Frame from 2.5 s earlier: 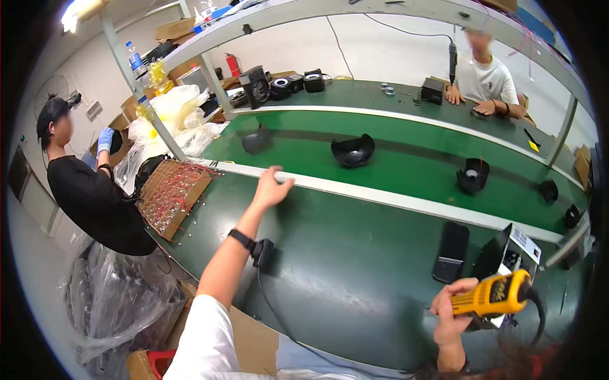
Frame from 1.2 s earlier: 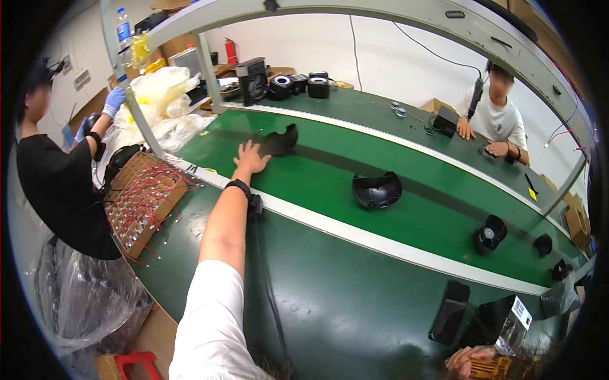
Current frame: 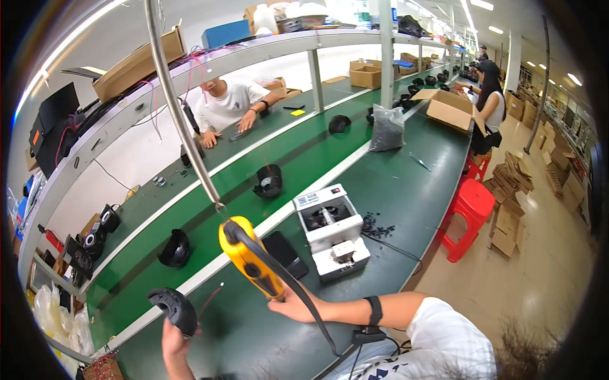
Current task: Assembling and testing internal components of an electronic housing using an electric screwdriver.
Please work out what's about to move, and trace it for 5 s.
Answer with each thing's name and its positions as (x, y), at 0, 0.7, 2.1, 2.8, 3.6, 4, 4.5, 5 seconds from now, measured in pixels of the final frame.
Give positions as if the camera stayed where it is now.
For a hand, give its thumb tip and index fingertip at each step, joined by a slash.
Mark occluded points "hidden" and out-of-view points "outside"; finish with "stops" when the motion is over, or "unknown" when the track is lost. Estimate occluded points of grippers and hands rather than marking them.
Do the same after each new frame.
yellow electric screwdriver: (251, 258) (245, 217) stops
black curved plastic housing: (174, 310) (212, 326) (235, 318) (234, 318) (238, 320) (247, 323) (256, 325) (257, 325)
small metal speaker with red wire: hidden hidden (251, 313) (258, 306) (254, 318) (255, 317) (260, 321) (263, 321)
left hand: (182, 314)/(186, 308) (212, 323)/(227, 312) (257, 332)/(227, 308) (257, 329)/(212, 307) (257, 333)/(217, 311) (273, 339)/(229, 313) (281, 345)/(238, 311) (281, 344)/(240, 314)
right hand: (267, 305)/(264, 282) (239, 333)/(233, 320) (260, 324)/(251, 302) (256, 315)/(255, 278) (257, 328)/(260, 307) (256, 329)/(260, 308) (260, 331)/(263, 310) (261, 330)/(266, 312)

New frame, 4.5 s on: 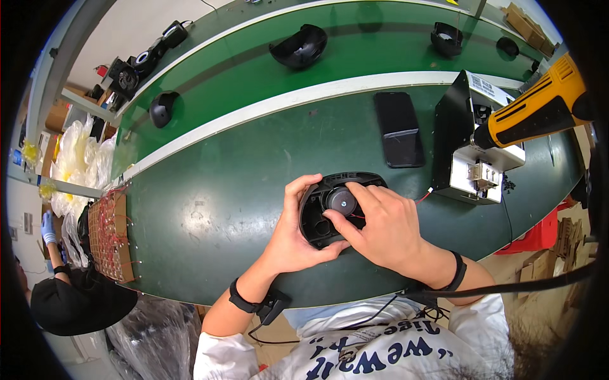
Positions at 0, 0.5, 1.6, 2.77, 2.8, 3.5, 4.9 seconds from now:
yellow electric screwdriver: (538, 109) (538, 109) (538, 109) (538, 109) (538, 109) (538, 109) (556, 224)
black curved plastic housing: (340, 209) (340, 210) (342, 210) (321, 187) (320, 188) (328, 186) (351, 222)
small metal speaker with red wire: (341, 201) (342, 202) (343, 204) (320, 182) (320, 184) (327, 183) (350, 222)
left hand: (344, 245)/(317, 173) (345, 244)/(317, 178) (348, 241)/(320, 180) (318, 202)/(294, 157) (318, 204)/(293, 158) (327, 204)/(305, 156) (338, 252)/(350, 236)
right hand: (333, 215)/(353, 187) (333, 214)/(353, 192) (336, 214)/(354, 194) (365, 212)/(366, 219) (363, 213)/(363, 220) unknown

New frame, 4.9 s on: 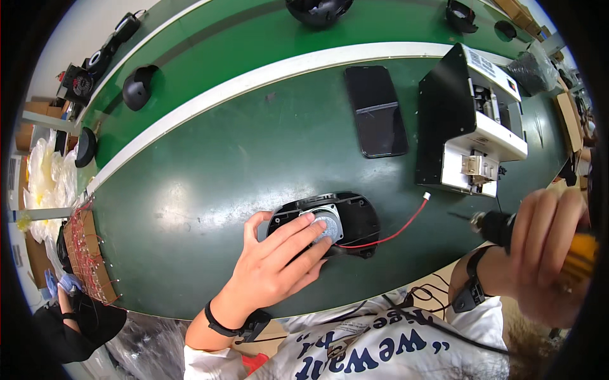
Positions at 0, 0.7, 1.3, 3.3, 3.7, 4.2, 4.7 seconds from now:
yellow electric screwdriver: (566, 252) (517, 263) (489, 248) (480, 248) (483, 253) (484, 253) (531, 259)

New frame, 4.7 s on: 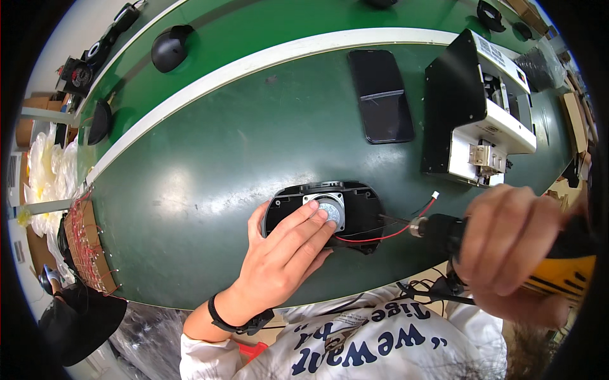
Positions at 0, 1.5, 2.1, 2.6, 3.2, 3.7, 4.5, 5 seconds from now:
yellow electric screwdriver: (542, 261) hidden hidden hidden (477, 277) (476, 283) (448, 298) (450, 280)
black curved plastic housing: (325, 217) (371, 220) (368, 219) (376, 222) (375, 222) (374, 225) (374, 226) (369, 223)
small metal speaker with red wire: (326, 212) (368, 218) (366, 218) (374, 219) (371, 219) (373, 221) (369, 221) (366, 220)
left hand: (322, 252)/(330, 228) (359, 258)/(375, 237) (357, 257)/(368, 236) (362, 258)/(374, 235) (360, 261)/(371, 245) stops

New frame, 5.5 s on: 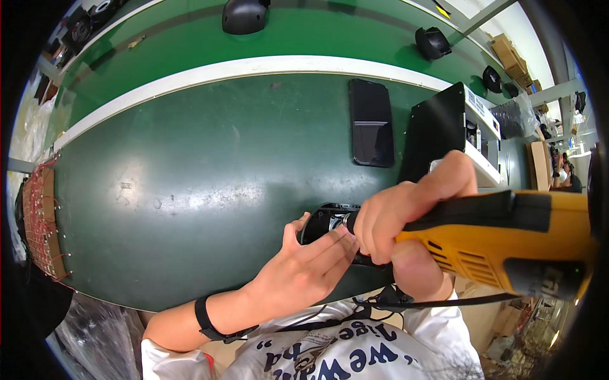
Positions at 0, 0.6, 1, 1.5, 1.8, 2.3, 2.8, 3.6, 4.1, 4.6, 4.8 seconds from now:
yellow electric screwdriver: (485, 237) (563, 226) (560, 234) (527, 256) (507, 254) (494, 257) (486, 270) (480, 281) (485, 290) (493, 279) (489, 267)
black curved plastic housing: (341, 233) (377, 237) (373, 231) (359, 225) (355, 222) (353, 221) (350, 222) (349, 222) (351, 223) (357, 234) (356, 240)
small metal speaker with red wire: (339, 226) (356, 232) (353, 225) stops
left hand: (335, 268)/(348, 248) (327, 264)/(348, 245) (324, 257)/(343, 238) (329, 259)/(347, 240) (330, 260)/(344, 242) (330, 260)/(346, 241) (331, 259)/(347, 239) (332, 260)/(349, 240) (334, 260)/(348, 240) (334, 261)/(351, 238) (333, 256)/(349, 232)
right hand: (360, 250)/(415, 194) (553, 209)/(551, 185) (556, 226)/(554, 191) (490, 295)/(523, 223) (413, 309)/(477, 233) (422, 310)/(475, 242) (425, 311)/(474, 246) (404, 309)/(444, 265) (404, 310)/(431, 281) (415, 298)/(435, 258) (434, 288)/(437, 236)

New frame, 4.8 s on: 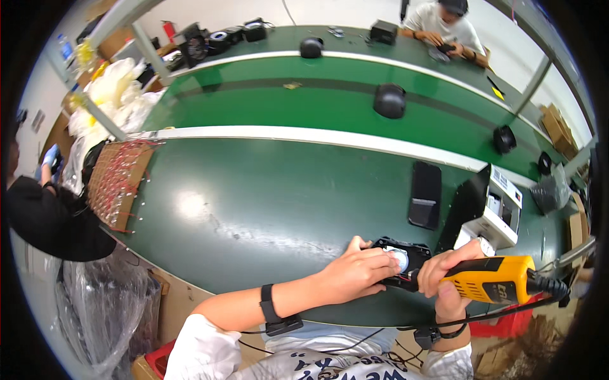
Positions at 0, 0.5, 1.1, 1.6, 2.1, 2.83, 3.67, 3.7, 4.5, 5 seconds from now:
yellow electric screwdriver: (485, 279) (535, 207) (478, 170) (478, 162) (484, 164) (508, 169) hidden hidden hidden (512, 191)
black curved plastic housing: (400, 263) (399, 278) (364, 184) (354, 102) (344, 94) stops
small metal speaker with red wire: (397, 259) (393, 262) (347, 172) (347, 98) (341, 91) (339, 89) hidden hidden hidden hidden
left hand: (378, 288)/(395, 270) (379, 276)/(387, 270) (336, 181)/(331, 172) (345, 108)/(339, 100) (330, 108)/(324, 89) (314, 154)/(313, 151) (317, 158)/(315, 155) (317, 159)/(315, 156) (315, 156)/(312, 156) (311, 157)/(306, 157)
right hand: (443, 283)/(452, 259) (497, 216)/(524, 182) (425, 216)/(428, 201) (410, 214)/(409, 202) (409, 212)/(406, 202) (420, 207)/(409, 201) (432, 202)/(431, 184) (432, 201)/(431, 184) (444, 200)/(442, 185) (461, 216)/(479, 189)

